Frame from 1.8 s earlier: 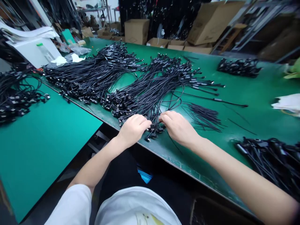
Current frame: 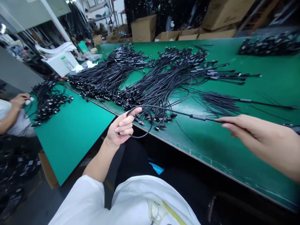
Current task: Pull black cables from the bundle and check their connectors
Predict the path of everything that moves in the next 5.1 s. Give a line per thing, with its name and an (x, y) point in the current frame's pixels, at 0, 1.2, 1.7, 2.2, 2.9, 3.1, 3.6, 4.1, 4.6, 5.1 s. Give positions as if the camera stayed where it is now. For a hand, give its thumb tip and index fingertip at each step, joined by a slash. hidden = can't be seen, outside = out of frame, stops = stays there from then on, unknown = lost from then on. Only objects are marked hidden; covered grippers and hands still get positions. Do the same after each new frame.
black cable with connectors: (157, 108) (186, 139) (189, 156) (179, 152) (182, 158) (174, 136) (185, 135) (184, 135) (182, 143) (180, 145)
thin black twist tie: (184, 131) (184, 131) (184, 131) (184, 131) (184, 131) (184, 131) (186, 137) (178, 136) (178, 136) (176, 139)
left hand: (126, 113)/(135, 108) (183, 148)/(181, 152) (188, 151)/(188, 165) (179, 151)/(174, 158) (180, 160)/(178, 167) (173, 141)/(170, 149) (185, 139)/(187, 140) (181, 137)/(180, 145) (183, 142)/(188, 151) (182, 144)/(189, 154)
right hand: (226, 128)/(218, 122) (209, 135)/(189, 138) (215, 123)/(192, 130) (185, 154)/(177, 152) (186, 158)/(187, 158) (196, 136)/(196, 135) (192, 147)/(194, 152) (185, 147)/(187, 152) (187, 140)/(183, 143) (186, 138)/(178, 130)

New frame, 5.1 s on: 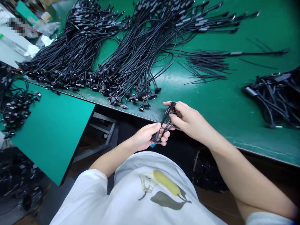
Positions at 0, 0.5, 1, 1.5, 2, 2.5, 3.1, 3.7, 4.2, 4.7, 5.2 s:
black cable with connectors: (164, 122) (165, 120) (163, 109) (165, 121) (168, 116) (171, 114) (153, 96) (156, 126) (155, 116) (160, 118) (164, 125)
thin black twist tie: (156, 121) (161, 119) (156, 115) hidden hidden hidden hidden hidden hidden hidden hidden
left hand: (165, 123)/(174, 130) (168, 123)/(172, 128) (165, 114)/(168, 118) (164, 124)/(167, 126) (164, 121)/(163, 126) (170, 118)/(172, 122) (151, 94)/(157, 89) (153, 108)/(163, 120) (157, 122)/(159, 116) (159, 116)/(171, 115) (158, 132)/(166, 132)
right hand: (170, 114)/(162, 107) (174, 113)/(167, 111) (176, 118)/(174, 113) (164, 128)/(157, 127) (160, 130)/(161, 130) (168, 128)/(169, 123) (159, 100)/(158, 105) (161, 118)/(162, 124) (159, 121)/(155, 120) (162, 123)/(158, 120) (168, 121)/(168, 130)

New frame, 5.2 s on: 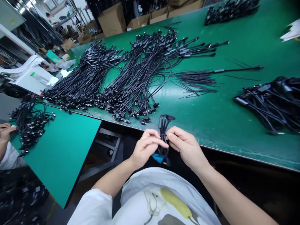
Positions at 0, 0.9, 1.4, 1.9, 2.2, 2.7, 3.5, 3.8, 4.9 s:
black cable with connectors: (164, 136) (167, 138) (166, 132) (151, 128) (153, 128) (149, 121) (190, 120) (193, 130) hidden
left hand: (159, 143)/(168, 143) (167, 137)/(174, 138) (164, 132)/(170, 139) (151, 127)/(154, 121) (155, 125)/(159, 120) (141, 112)/(148, 112) (185, 129)/(186, 131) (192, 128)/(192, 136) (143, 105)/(144, 97)
right hand: (167, 132)/(169, 141) (164, 127)/(163, 118) (169, 125)/(168, 117) (156, 143)/(156, 138) (160, 145)/(158, 139) (155, 129)/(155, 129) (183, 117)/(182, 109) (199, 127)/(184, 123) unknown

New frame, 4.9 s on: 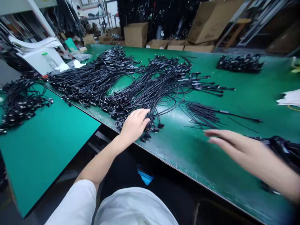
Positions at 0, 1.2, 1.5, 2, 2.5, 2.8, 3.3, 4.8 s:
black cable with connectors: hidden (173, 84) (204, 12) (174, 68) (154, 126) (172, 132) (161, 123) (185, 160)
left hand: (152, 123)/(154, 115) (149, 102)/(148, 107) (161, 81)/(164, 91) (96, 98)/(99, 99) (123, 122)/(125, 124) (147, 149)/(155, 150) (135, 127)/(142, 112) (176, 164)/(166, 173)

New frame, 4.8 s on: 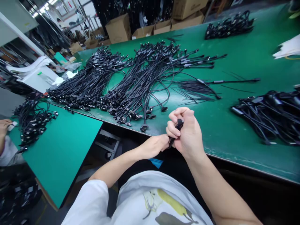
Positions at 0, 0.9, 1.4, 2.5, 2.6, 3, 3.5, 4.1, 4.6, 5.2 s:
black cable with connectors: (175, 133) (168, 138) (171, 141) (173, 117) (172, 118) (177, 124) hidden hidden (166, 119) (163, 133)
left hand: (168, 138)/(165, 150) (167, 139)/(165, 143) (169, 139)/(168, 147) (171, 121)/(177, 119) (169, 121)/(174, 118) (169, 129)/(177, 123) (175, 134)/(171, 140) (169, 135)/(175, 127) (166, 118)/(171, 112) (158, 117)/(169, 135)
right hand: (186, 110)/(176, 118) (169, 142)/(168, 141) (173, 141)/(175, 143) (174, 130)/(172, 131) (173, 130)/(172, 133) (174, 137)/(171, 136) (170, 139)/(172, 136) (175, 141)/(176, 139) (169, 121)/(168, 125) (171, 135)/(173, 142)

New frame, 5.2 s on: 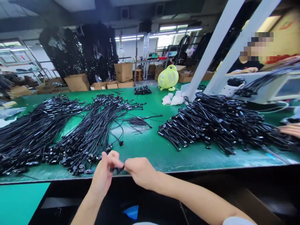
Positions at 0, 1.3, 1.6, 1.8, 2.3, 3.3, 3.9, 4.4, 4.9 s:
black cable with connectors: (119, 167) (140, 152) (202, 108) hidden hidden hidden hidden hidden hidden
left hand: (111, 154)/(124, 168) (144, 159)/(145, 151) (140, 172)/(144, 166) (140, 175)/(144, 170) (92, 163)/(96, 159) (145, 160)/(145, 155) (176, 144)/(175, 137) (174, 144)/(178, 139) (174, 143)/(178, 139)
right hand: (127, 167)/(129, 173) (146, 159)/(140, 148) (206, 116)/(205, 107) (206, 110)/(210, 109) (154, 128)/(153, 127) (198, 115)/(211, 107) (211, 89)/(212, 91) unknown

